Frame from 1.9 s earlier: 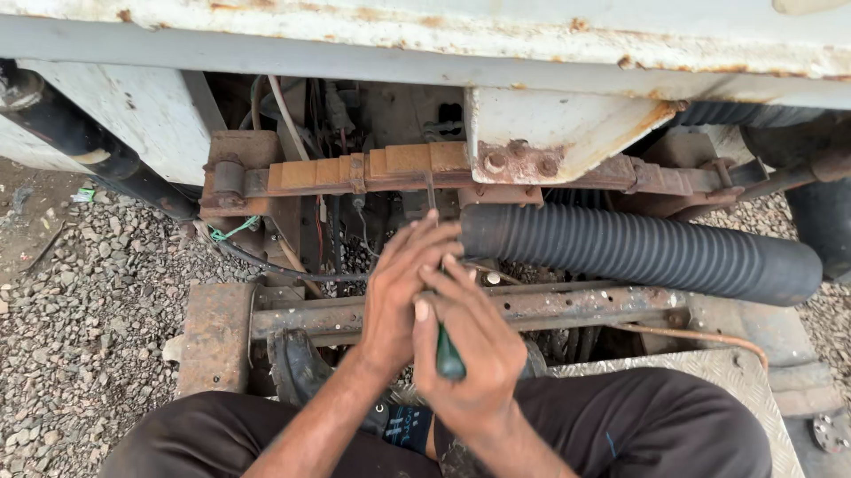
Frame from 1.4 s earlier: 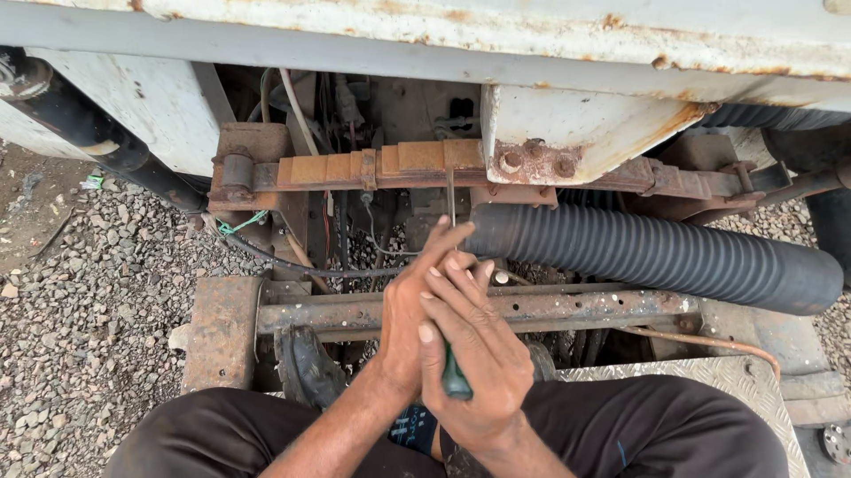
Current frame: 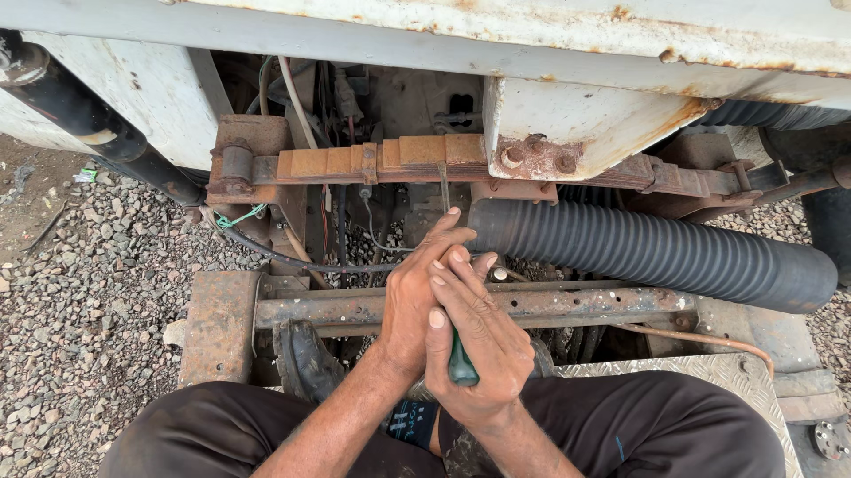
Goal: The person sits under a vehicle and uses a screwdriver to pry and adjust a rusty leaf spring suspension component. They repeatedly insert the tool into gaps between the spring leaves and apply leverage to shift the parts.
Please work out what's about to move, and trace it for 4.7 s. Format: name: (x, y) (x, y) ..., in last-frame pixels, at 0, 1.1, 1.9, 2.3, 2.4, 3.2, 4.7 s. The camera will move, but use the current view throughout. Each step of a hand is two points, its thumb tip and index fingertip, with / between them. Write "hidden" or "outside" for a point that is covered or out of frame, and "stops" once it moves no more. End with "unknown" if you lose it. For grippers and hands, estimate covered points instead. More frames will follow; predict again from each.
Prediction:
green-handled screwdriver: (453, 276) (454, 227) (451, 252) (450, 258) (451, 256) (451, 256) (436, 221)
left hand: (486, 274)/(485, 254) (475, 225)/(479, 195) (478, 234)/(463, 203) (475, 241)/(462, 206) (481, 250)/(471, 223) (480, 242)/(467, 230) (458, 209)/(459, 202)
right hand: (441, 306)/(443, 279) (454, 257)/(446, 224) (448, 276)/(439, 244) (452, 280)/(442, 248) (456, 281)/(447, 248) (449, 288)/(433, 263) (434, 250)/(419, 219)

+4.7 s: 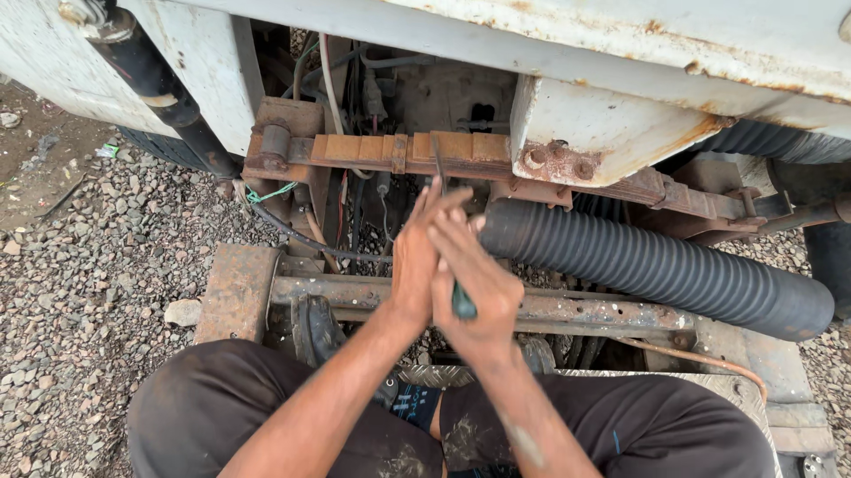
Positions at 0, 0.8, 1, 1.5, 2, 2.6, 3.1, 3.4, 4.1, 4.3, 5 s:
green-handled screwdriver: (449, 230) (456, 235) (457, 245) (465, 251) (458, 246) (457, 252) (461, 252) (455, 252) (480, 256) (460, 244) (462, 245)
left hand: (473, 219)/(474, 212) (472, 228)/(470, 207) (482, 232)/(473, 211) (492, 240)/(480, 214) (483, 236)/(472, 209) (487, 242)/(477, 212) (487, 245)/(476, 223) (482, 247)/(471, 223) (510, 249)/(495, 212) (488, 237)/(472, 202) (494, 236)/(476, 203)
right hand: (446, 259)/(434, 225) (456, 273)/(445, 240) (455, 274)/(447, 244) (465, 279)/(458, 248) (459, 277)/(451, 247) (455, 282)/(450, 252) (460, 285)/(451, 257) (454, 284)/(443, 258) (477, 284)/(472, 254) (461, 271)/(453, 247) (467, 270)/(458, 248)

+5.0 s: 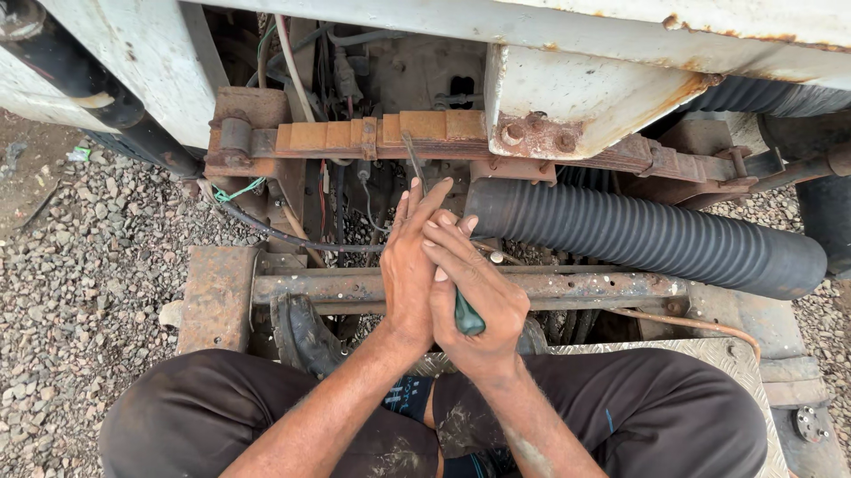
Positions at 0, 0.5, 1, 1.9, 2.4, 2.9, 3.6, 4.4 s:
green-handled screwdriver: (439, 235) (437, 235) (435, 229) (454, 222) (437, 221) (444, 225) (443, 228) (450, 217)
left hand: (472, 223)/(452, 188) (470, 223)/(451, 194) (467, 216)/(444, 178) (475, 220)/(469, 200) (468, 213)/(449, 192) (472, 215)/(453, 183) (477, 217)/(465, 199) (488, 214)/(469, 174)
right hand: (444, 263)/(433, 241) (440, 267)/(426, 240) (435, 260)/(423, 234) (452, 256)/(445, 223) (442, 252)/(434, 221) stops

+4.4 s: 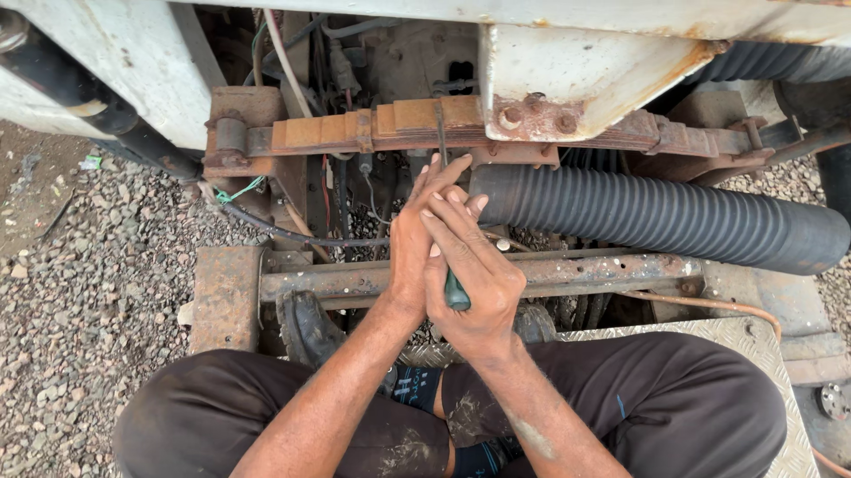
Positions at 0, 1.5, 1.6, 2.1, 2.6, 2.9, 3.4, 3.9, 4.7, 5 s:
green-handled screwdriver: (448, 207) (426, 205) (425, 207) (448, 203) (441, 197) (434, 197) (436, 197) (435, 201) (432, 209) (436, 225)
left hand: (487, 202)/(467, 162) (458, 192)/(443, 195) (456, 193)/(438, 182) (480, 198)/(469, 178) (470, 195)/(470, 167) (469, 181)/(467, 158) (475, 192)/(460, 204) (473, 197)/(459, 174) (471, 204)/(467, 174) (473, 211)/(466, 191)
right hand: (438, 245)/(429, 214) (433, 236)/(423, 205) (430, 239)/(418, 210) (438, 233)/(431, 205) (427, 231)/(429, 197) (411, 232)/(413, 194) (423, 255)/(399, 208) (421, 257)/(399, 211) (414, 265)/(402, 213) (418, 271)/(411, 222)

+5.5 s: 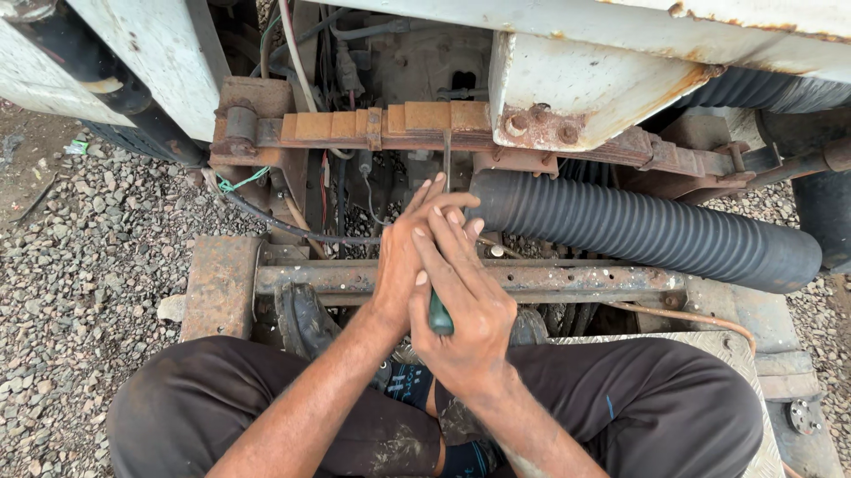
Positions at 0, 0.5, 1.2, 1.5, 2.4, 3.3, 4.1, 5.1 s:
green-handled screwdriver: (444, 234) (448, 210) (451, 234) (449, 210) (434, 223) (422, 198) (391, 200) (374, 211)
left hand: (479, 220)/(472, 201) (477, 203)/(475, 184) (476, 222)/(467, 220) (476, 208)/(467, 204) (461, 208)/(442, 218) (448, 194)/(429, 209) (424, 174)/(418, 198) (400, 196)/(402, 207)
right hand: (429, 273)/(425, 227) (435, 250)/(432, 207) (440, 268)/(437, 228) (445, 253)/(441, 214) (427, 264)/(417, 224) (419, 249)/(402, 206) (379, 265)/(347, 204) (345, 251)/(329, 203)

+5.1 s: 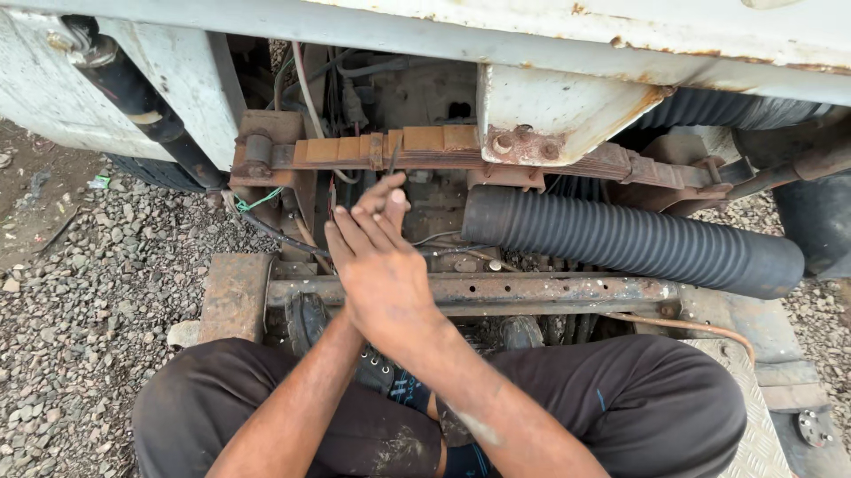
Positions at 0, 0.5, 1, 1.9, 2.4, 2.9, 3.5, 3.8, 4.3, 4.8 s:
green-handled screwdriver: (376, 220) (437, 292) (404, 221) (423, 244) (422, 244) (411, 243) (400, 248) (393, 250) (389, 248) (394, 225)
left hand: (400, 208)/(402, 218) (480, 287)/(474, 288) (440, 223)/(429, 218) (448, 234)/(435, 238) (445, 237)/(431, 236) (441, 246)/(430, 240) (376, 217)/(371, 206) (392, 224)/(395, 216) (388, 220)/(388, 209) (394, 213)/(385, 194)
right hand: (350, 256)/(337, 212) (423, 312)/(399, 249) (393, 294)/(379, 266) (424, 277)/(421, 245) (429, 278)/(428, 245) (415, 282)/(411, 245) (396, 299)/(408, 254) (380, 317)/(402, 255) (373, 324)/(397, 261) (387, 290)/(400, 238)

